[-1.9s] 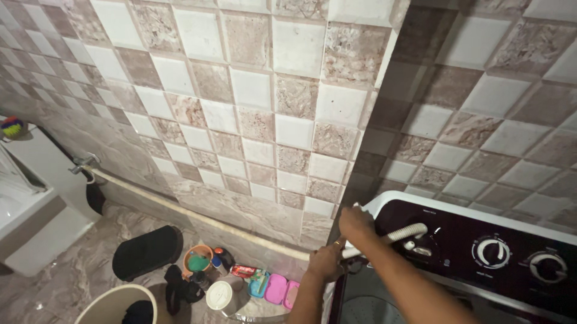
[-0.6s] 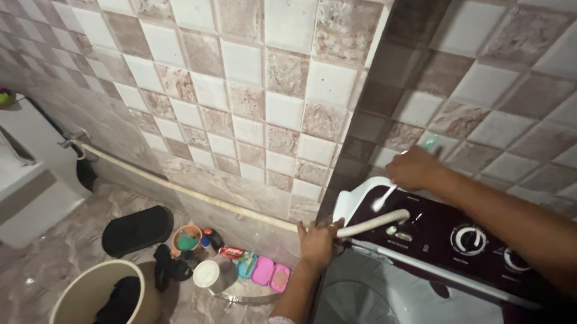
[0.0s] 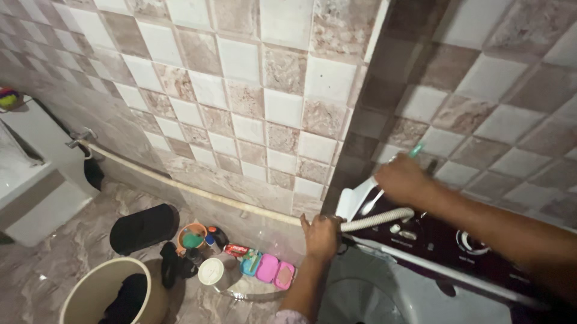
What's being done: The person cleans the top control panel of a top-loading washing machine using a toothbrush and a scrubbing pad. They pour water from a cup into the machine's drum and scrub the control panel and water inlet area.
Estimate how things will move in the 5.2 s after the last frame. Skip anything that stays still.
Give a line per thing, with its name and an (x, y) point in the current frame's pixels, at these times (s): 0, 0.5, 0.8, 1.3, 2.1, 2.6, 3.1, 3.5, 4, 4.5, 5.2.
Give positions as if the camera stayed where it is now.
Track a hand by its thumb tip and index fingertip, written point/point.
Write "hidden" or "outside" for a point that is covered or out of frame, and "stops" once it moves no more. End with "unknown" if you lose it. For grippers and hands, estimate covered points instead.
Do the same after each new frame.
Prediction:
white and green toothbrush: (395, 177) (409, 161) (414, 160) (437, 209) (405, 253) (380, 247) (390, 244) (355, 247) (334, 260) (370, 269) (369, 262)
cream corrugated inlet hose: (238, 205) (241, 205) (238, 205) (237, 194) (241, 200) stops
left hand: (334, 229)/(341, 225) (332, 229)/(338, 220) (332, 230)/(336, 220) (341, 207)/(332, 203) (331, 256)/(326, 220) (332, 256)/(327, 220) (329, 253)/(327, 220) (332, 255)/(329, 222) (337, 245)/(327, 218) (332, 263)/(332, 221) (314, 233)/(322, 226)
right hand: (386, 186)/(390, 184) (402, 176)/(409, 175) (411, 172)/(417, 174) (442, 209)/(445, 223) (395, 246)/(391, 242) (373, 244)/(374, 247) (386, 243)/(381, 241) (350, 244)/(351, 244) (332, 243)/(325, 249) (368, 266)/(370, 263) (371, 265)/(354, 233)

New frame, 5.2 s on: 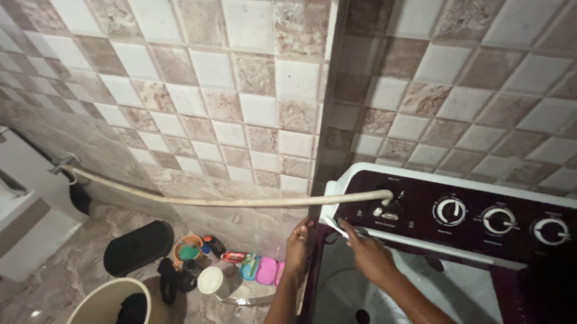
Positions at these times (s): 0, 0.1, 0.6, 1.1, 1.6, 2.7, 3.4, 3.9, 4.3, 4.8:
white and green toothbrush: (357, 245) (351, 239) (354, 236) (398, 252) (373, 231) (384, 234) (400, 222) (435, 184) (415, 172) (385, 180)
left hand: (304, 225)/(311, 218) (304, 224)/(312, 218) (322, 236)/(310, 213) (317, 251)/(325, 211) (321, 248)/(324, 214) (334, 249)/(335, 217) (333, 254)/(339, 215) (341, 249)/(341, 207) (350, 235)/(340, 208) (350, 233)/(339, 207)
right hand: (359, 247)/(340, 220) (353, 243)/(342, 224) (352, 238)/(352, 233) (398, 256)/(393, 241) (380, 239)/(379, 234) (378, 238)/(376, 235) (392, 234)/(395, 231) (435, 184)/(426, 181) (409, 185)/(408, 179) (383, 190)/(386, 185)

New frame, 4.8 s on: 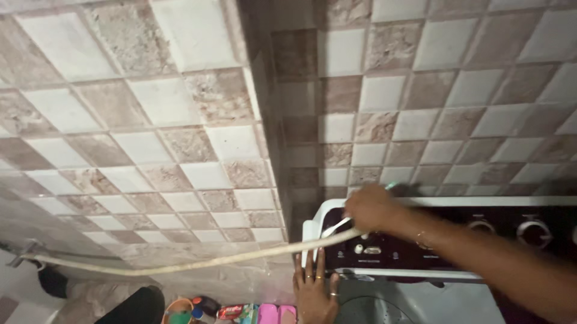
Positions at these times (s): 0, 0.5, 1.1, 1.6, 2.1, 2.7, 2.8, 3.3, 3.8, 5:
white and green toothbrush: (358, 212) (441, 227) (408, 231) (413, 252) (379, 274) (392, 276) (390, 279) (374, 290) (351, 285) (387, 280)
left hand: (335, 275)/(319, 249) (338, 278)/(324, 251) (349, 243)/(356, 213) (335, 249)/(346, 217) (349, 263)/(330, 224) (352, 280)/(349, 254) (344, 284)/(345, 255) (327, 291)/(337, 253) (339, 298)/(337, 252) (330, 300)/(345, 258)
right hand: (358, 224)/(360, 218) (431, 225)/(438, 223) (403, 228)/(405, 228) (410, 255)/(408, 253) (376, 267)/(370, 274) (386, 268)/(383, 272) (383, 271)/(380, 276) (367, 282)/(367, 291) (348, 281)/(341, 272) (384, 274)/(381, 274)

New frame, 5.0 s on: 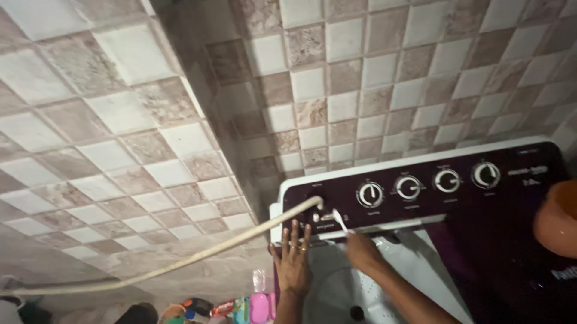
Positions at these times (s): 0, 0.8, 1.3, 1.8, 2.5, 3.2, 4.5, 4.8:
white and green toothbrush: (351, 240) (358, 215) (367, 228) (420, 233) (461, 203) (466, 170) (456, 165) (457, 166)
left hand: (300, 263)/(308, 225) (330, 243)/(328, 210) (341, 242)/(331, 204) (367, 207)/(364, 179) (402, 203)/(397, 182) (415, 190)/(404, 192) stops
right hand: (347, 235)/(346, 236) (363, 218)/(362, 216) (367, 229)/(366, 227) (422, 240)/(420, 232) (468, 206)/(454, 205) (453, 175)/(459, 179) (436, 176)/(453, 173) (436, 176)/(453, 176)

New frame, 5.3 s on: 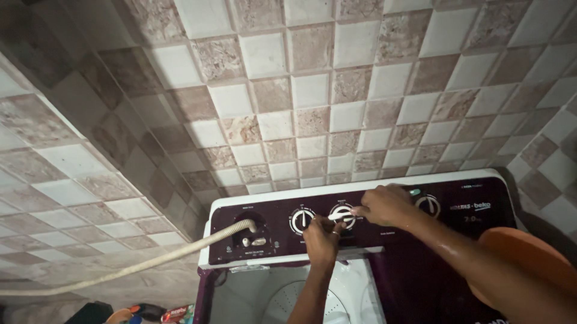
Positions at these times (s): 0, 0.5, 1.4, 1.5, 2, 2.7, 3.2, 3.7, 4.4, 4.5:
white and green toothbrush: (373, 206) (398, 201) (390, 204) (373, 203) (394, 209) (385, 227) (411, 229) (344, 240) (365, 262) (403, 233)
left hand: (344, 223)/(332, 226) (343, 222)/(331, 224) (342, 223)/(329, 223) (341, 223)/(329, 224) (331, 229)/(330, 227) (334, 228)/(338, 203) (333, 224)/(338, 201) (339, 237)/(337, 203) (332, 225)/(337, 203) (357, 226)/(352, 211)
right hand: (357, 213)/(379, 212) (373, 212)/(396, 209) (361, 208)/(381, 209) (354, 209)/(374, 210) (373, 208)/(390, 213) (365, 224)/(373, 226) (389, 226)/(401, 230) (344, 231)/(332, 239) (365, 255)/(364, 262) (395, 227)/(400, 236)

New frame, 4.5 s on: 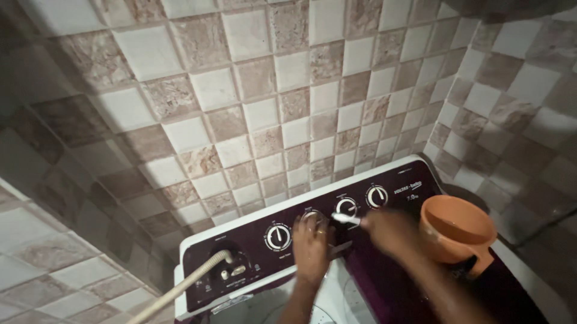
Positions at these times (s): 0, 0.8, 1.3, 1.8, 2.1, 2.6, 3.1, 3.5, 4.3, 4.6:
white and green toothbrush: (371, 225) (375, 188) (379, 183) (383, 182) (384, 180) (384, 180) (389, 206) (396, 197) (391, 200) (391, 200)
left hand: (332, 228)/(325, 216) (352, 215)/(347, 221) (353, 217)/(349, 221) (355, 215)/(348, 222) (355, 216)/(347, 221) (357, 219)/(350, 220) (350, 218)/(344, 221) (356, 217)/(348, 224) (351, 222)/(342, 205) (356, 222)/(345, 205)
right hand: (364, 222)/(370, 229) (368, 197)/(372, 196) (375, 196)/(374, 195) (375, 192)/(380, 193) (377, 193)/(379, 194) (376, 192)/(382, 191) (387, 212)/(385, 213) (388, 202)/(386, 205) (377, 207)/(380, 203) (378, 204)/(381, 201)

